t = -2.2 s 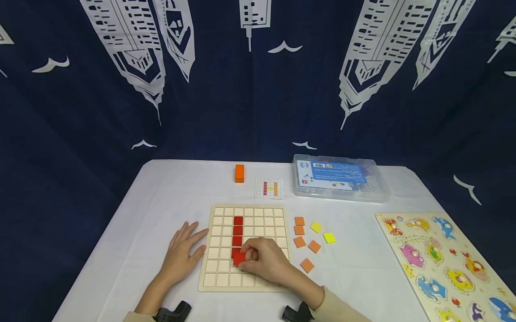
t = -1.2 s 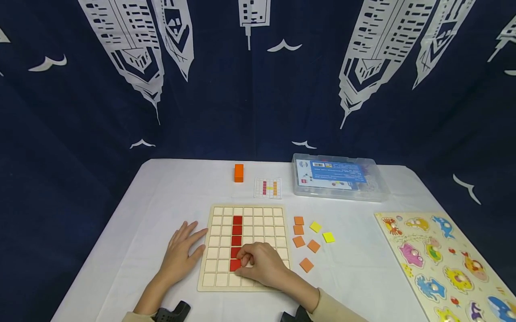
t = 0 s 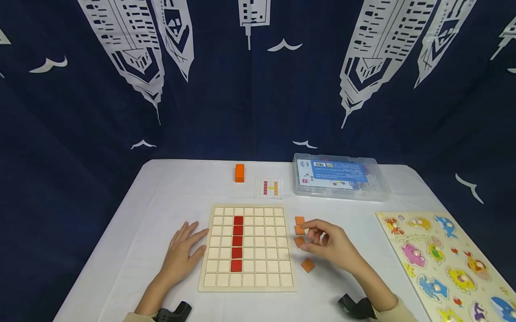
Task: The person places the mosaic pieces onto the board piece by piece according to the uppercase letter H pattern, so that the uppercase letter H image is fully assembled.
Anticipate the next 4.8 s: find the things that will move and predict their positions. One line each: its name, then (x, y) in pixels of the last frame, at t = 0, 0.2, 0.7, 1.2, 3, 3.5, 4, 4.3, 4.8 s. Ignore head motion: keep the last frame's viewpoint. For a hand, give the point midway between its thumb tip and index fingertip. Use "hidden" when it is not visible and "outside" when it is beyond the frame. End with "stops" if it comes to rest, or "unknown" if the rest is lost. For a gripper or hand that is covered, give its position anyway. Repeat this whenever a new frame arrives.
yellow square mosaic tile: (329, 237) (329, 237) (329, 237) (329, 236) (330, 233) (299, 225) (265, 229) (252, 233) (250, 238)
right hand: (307, 238) (322, 233) (334, 231) (335, 235) (338, 235) (308, 228) (273, 232) (260, 235) (257, 241)

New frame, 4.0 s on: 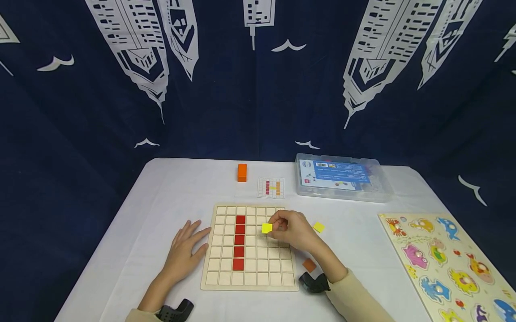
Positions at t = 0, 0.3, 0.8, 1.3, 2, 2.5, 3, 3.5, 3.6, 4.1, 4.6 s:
yellow square mosaic tile: (267, 228) (255, 232) (252, 237) stops
right hand: (275, 231) (262, 234) (259, 240) (259, 241) (260, 239) (293, 228) (325, 223) (327, 225) stops

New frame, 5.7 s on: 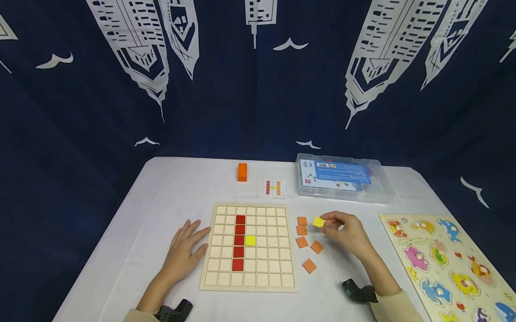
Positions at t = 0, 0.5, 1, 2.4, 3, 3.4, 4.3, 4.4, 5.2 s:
yellow square mosaic tile: (318, 222) (294, 225) (267, 230) (261, 240) stops
right hand: (327, 224) (302, 227) (277, 233) (268, 243) (281, 233) (320, 230) (326, 242) (325, 243) (323, 248)

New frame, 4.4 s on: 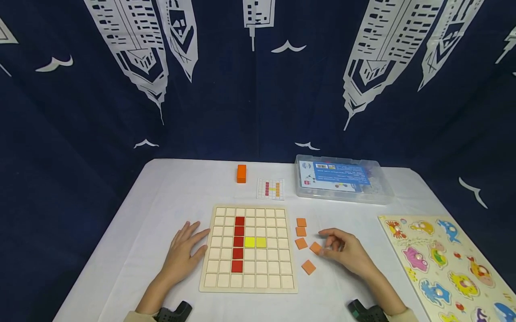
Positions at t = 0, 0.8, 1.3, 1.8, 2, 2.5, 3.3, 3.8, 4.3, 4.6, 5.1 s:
orange square mosaic tile: (316, 248) (316, 248) (316, 246) (318, 245) (322, 242) (309, 223) (273, 214) (271, 219) stops
right hand: (324, 244) (322, 249) (324, 249) (326, 247) (329, 244) (318, 225) (281, 217) (278, 221) (279, 223) (279, 223) (290, 217)

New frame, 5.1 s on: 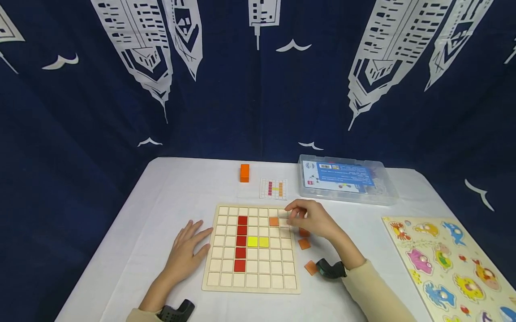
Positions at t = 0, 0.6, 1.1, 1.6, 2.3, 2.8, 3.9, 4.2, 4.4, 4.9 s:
orange square mosaic tile: (311, 267) (311, 267) (311, 267) (311, 267) (311, 267) (313, 266) (309, 231) (297, 227) (290, 224) (276, 224)
right hand: (293, 217) (321, 239) (326, 255) (322, 260) (318, 267) (319, 267) (320, 234) (308, 229) (300, 226) (285, 227)

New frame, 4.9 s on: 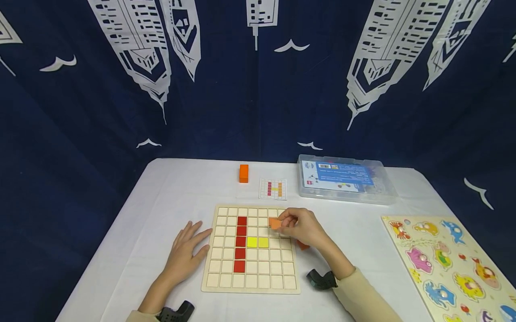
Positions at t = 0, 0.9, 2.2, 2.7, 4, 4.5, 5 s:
orange square mosaic tile: (303, 246) (303, 246) (303, 246) (303, 246) (303, 244) (305, 244) (312, 237)
right hand: (284, 227) (282, 233) (317, 225) (315, 239) (312, 246) (314, 246) (322, 240)

